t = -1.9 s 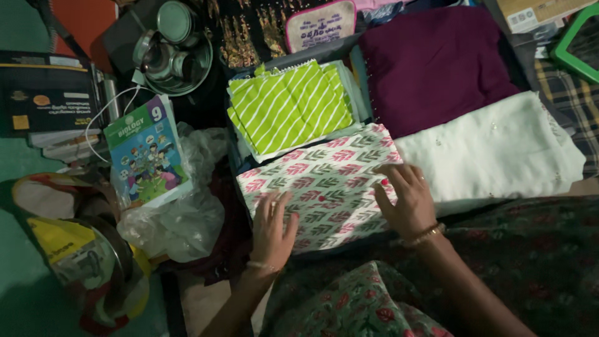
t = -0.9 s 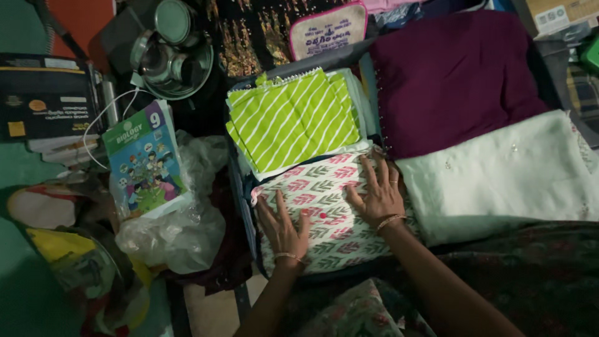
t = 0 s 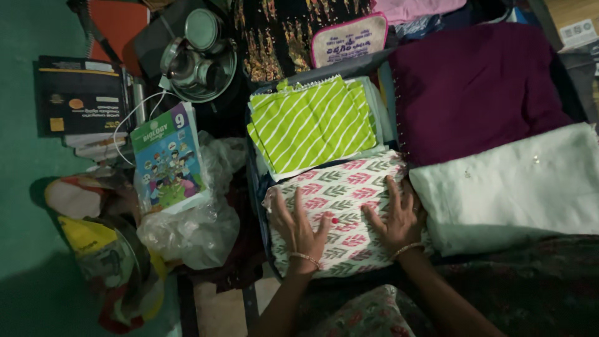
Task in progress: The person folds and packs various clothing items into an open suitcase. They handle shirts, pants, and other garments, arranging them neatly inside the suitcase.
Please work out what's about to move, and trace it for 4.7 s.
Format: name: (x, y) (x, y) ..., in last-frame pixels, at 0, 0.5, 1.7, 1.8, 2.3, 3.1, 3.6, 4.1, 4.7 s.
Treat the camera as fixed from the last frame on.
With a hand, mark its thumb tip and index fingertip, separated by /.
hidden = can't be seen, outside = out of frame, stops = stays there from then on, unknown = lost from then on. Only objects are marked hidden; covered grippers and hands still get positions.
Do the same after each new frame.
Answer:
left hand: (327, 213)/(295, 188) (292, 179)/(266, 172) (307, 237)/(278, 216) (303, 249)/(281, 222) (307, 277)/(298, 273) (293, 121)/(269, 103) (303, 111)/(279, 102) (301, 111)/(278, 96) (301, 109)/(290, 87)
right hand: (364, 211)/(391, 178) (363, 209)/(388, 177) (354, 187)/(372, 150) (364, 198)/(379, 160) (388, 258)/(394, 255) (393, 234)/(396, 228) (332, 145)/(336, 114) (316, 129)/(323, 95) (324, 128)/(326, 96)

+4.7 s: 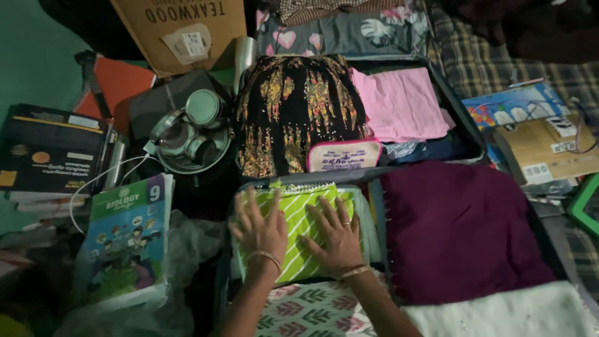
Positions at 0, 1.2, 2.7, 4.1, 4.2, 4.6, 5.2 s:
folded pink garment: (400, 105) (401, 107) (441, 168) (329, 261) (322, 249) (307, 257) (298, 263)
left hand: (285, 215)/(278, 192) (375, 160)/(371, 135) (372, 171)/(382, 173) (282, 270)/(274, 256) (274, 265)/(268, 250) (250, 259)/(220, 238) (285, 214)/(268, 187)
right hand: (305, 239)/(312, 206) (380, 149)/(377, 126) (510, 163)/(450, 134) (374, 280)/(381, 254) (377, 271)/(380, 247) (380, 262)/(387, 245) (294, 216)/(304, 187)

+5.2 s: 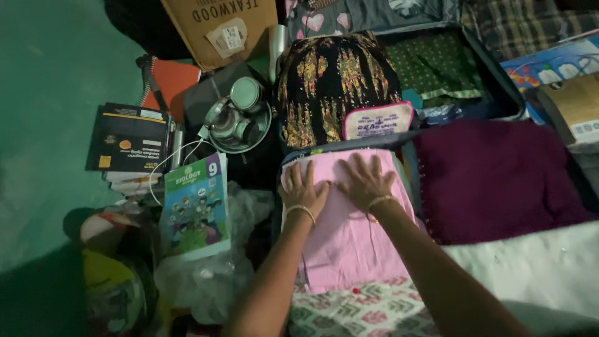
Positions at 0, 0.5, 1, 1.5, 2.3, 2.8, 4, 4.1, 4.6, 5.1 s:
left hand: (328, 184)/(311, 162) (331, 184)/(312, 166) (323, 184)/(314, 171) (325, 178)/(317, 165) (320, 190)/(301, 169) (320, 190)/(300, 165) (338, 246)/(302, 211) (338, 250)/(299, 213) (331, 228)/(301, 200) (332, 190)/(313, 166)
right hand: (336, 185)/(343, 159) (333, 187)/(343, 166) (332, 192)/(342, 167) (337, 186)/(346, 162) (334, 186)/(345, 164) (334, 186)/(345, 159) (362, 245)/(380, 208) (364, 256)/(383, 217) (367, 261)/(385, 226) (356, 294)/(368, 252)

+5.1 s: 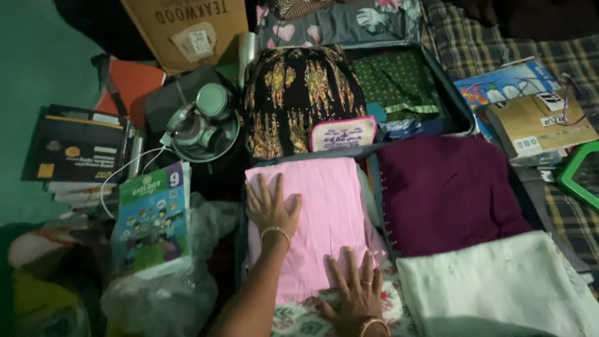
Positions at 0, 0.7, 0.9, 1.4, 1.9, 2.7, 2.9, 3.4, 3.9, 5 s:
small white pouch with pink trim: (343, 135) (332, 138) (336, 142) (402, 229) (379, 231) (396, 204) (397, 158) (393, 117) stops
black garment with gold floral pattern: (303, 96) (303, 96) (303, 96) (303, 96) (303, 96) (303, 96) (303, 96) (303, 96) (303, 96) (290, 86)
left hand: (299, 197)/(280, 173) (293, 199)/(276, 175) (292, 198)/(275, 174) (318, 212)/(312, 189) (381, 261)/(384, 233) (353, 235)/(355, 215) (324, 211)/(319, 186) (320, 219)/(317, 191) (322, 224)/(318, 195) (318, 224)/(316, 197)
right hand: (321, 301)/(333, 258) (343, 138)/(337, 119) (350, 138)/(345, 136) (409, 229)/(419, 231) (384, 253)/(387, 233) (406, 214)/(411, 202) (407, 163)/(408, 154) (396, 133)/(414, 115) (311, 153)/(295, 129) (299, 112)/(292, 90)

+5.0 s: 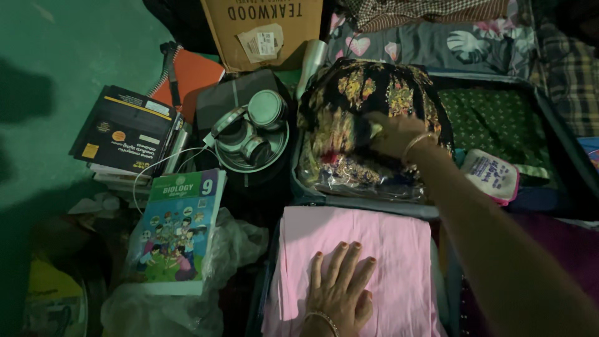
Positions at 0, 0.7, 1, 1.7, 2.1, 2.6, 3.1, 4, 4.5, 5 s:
black garment with gold floral pattern: (373, 117) (379, 152) (381, 241) outside outside outside outside (363, 330) (361, 333) outside
left hand: (365, 297)/(370, 261) (358, 198)/(366, 185) (336, 204)/(349, 190) (278, 277)/(301, 256) (229, 311)/(248, 281) outside/(282, 287) outside/(278, 292) (341, 242)/(321, 214) (348, 233)/(326, 205) outside/(280, 333)
right hand: (369, 146)/(366, 117) (394, 181)/(382, 138) (410, 336)/(373, 264) outside outside outside/(433, 296) (404, 309)/(438, 279) (385, 249)/(406, 226) (400, 244)/(430, 224) outside

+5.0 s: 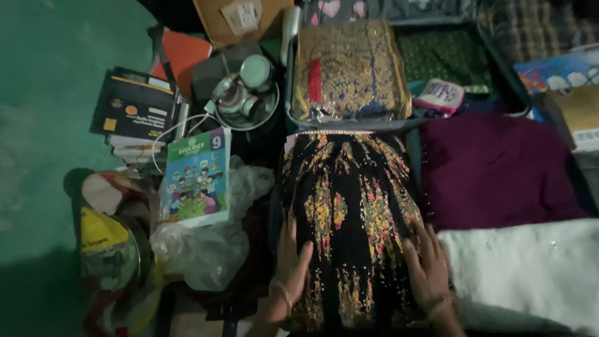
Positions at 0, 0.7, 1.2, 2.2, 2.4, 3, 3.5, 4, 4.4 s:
left hand: (311, 242)/(290, 215) (314, 269)/(292, 240) (339, 328)/(341, 319) outside/(332, 312) (319, 326)/(330, 311) (321, 324)/(331, 307) (325, 323)/(329, 308) (357, 303)/(358, 296) (409, 264)/(378, 226)
right hand: (407, 242)/(421, 220) (408, 256)/(426, 233) (401, 312)/(402, 308) (386, 329)/(397, 303) (381, 330)/(393, 302) (381, 321)/(392, 289) (388, 326)/(389, 299) (438, 310)/(426, 298) (502, 244)/(499, 226)

